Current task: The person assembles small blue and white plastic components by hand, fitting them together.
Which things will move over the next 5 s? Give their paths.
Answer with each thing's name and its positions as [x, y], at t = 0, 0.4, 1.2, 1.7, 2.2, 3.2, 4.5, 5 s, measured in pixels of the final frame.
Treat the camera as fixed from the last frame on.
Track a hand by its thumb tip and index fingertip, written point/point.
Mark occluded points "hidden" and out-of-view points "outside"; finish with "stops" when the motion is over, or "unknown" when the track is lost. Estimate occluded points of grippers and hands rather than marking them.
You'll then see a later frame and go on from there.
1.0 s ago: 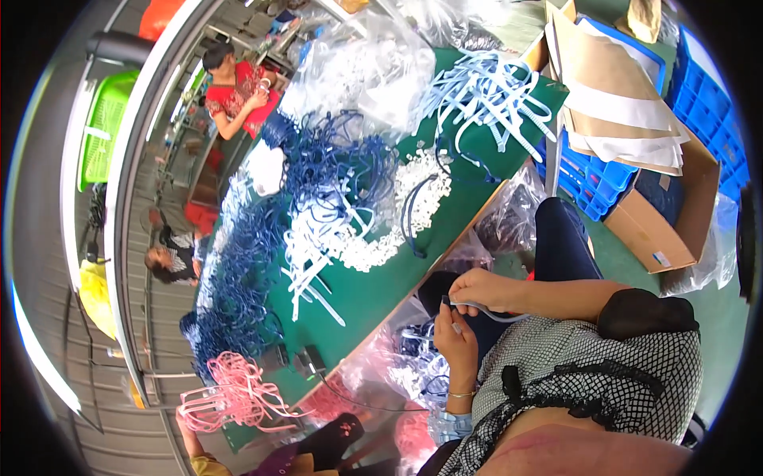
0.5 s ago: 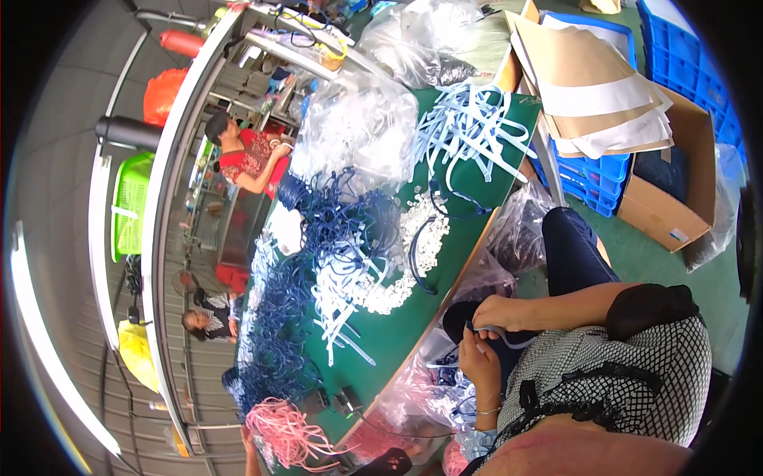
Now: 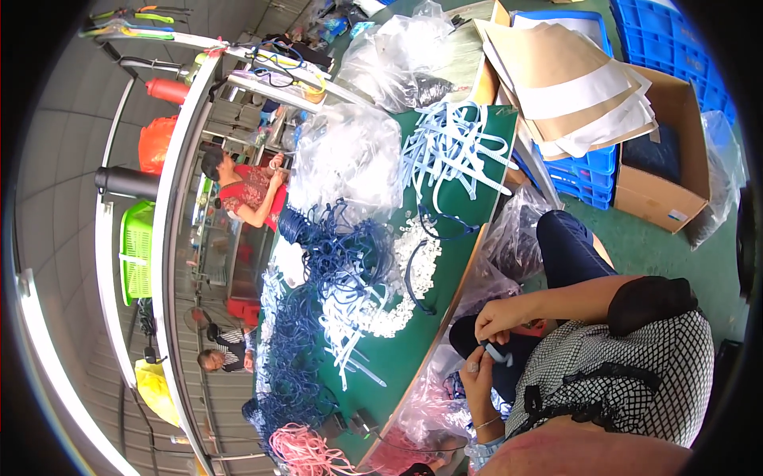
light blue strap: [495, 353] [501, 359] [504, 305] [502, 324] [480, 268] [472, 302] [467, 324] [476, 327]
left hand: [489, 352]/[489, 345] [495, 356]/[497, 349] [504, 354]/[509, 345] [499, 335]/[502, 334] [441, 325]/[438, 319] [416, 324]/[412, 322] [461, 325]/[463, 324] [457, 336]/[462, 337]
right hand: [480, 337]/[483, 342] [498, 343]/[497, 345] [486, 245]/[487, 259] [480, 311]/[484, 311] [483, 276]/[487, 283] [477, 309]/[480, 311] [471, 325]/[472, 320] [476, 336]/[470, 327]

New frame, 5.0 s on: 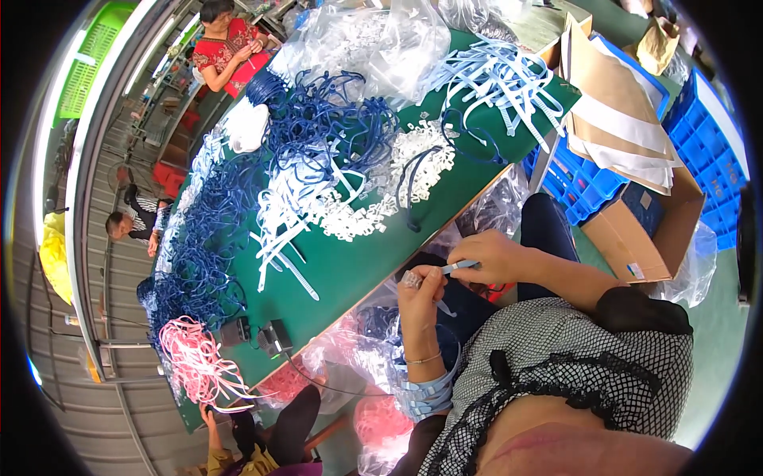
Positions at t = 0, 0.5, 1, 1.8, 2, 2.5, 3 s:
light blue strap: [460, 265] [447, 238] [456, 266] [447, 273] [445, 277] [450, 272] [466, 276]
small white plastic buckle: [446, 262] [447, 266] [448, 271] [437, 276] [439, 280] [448, 272] [459, 275]
left hand: [434, 268]/[437, 272] [427, 266]/[432, 252] [434, 270]/[448, 273] [419, 275]/[437, 280] [421, 277]/[441, 281] [438, 276]/[448, 279] [452, 275]/[453, 267]
right hand: [460, 276]/[455, 263] [465, 243]/[458, 242] [467, 265]/[463, 271] [455, 267]/[450, 272] [451, 269]/[446, 274] [459, 272]/[458, 266] [477, 271]/[474, 274]

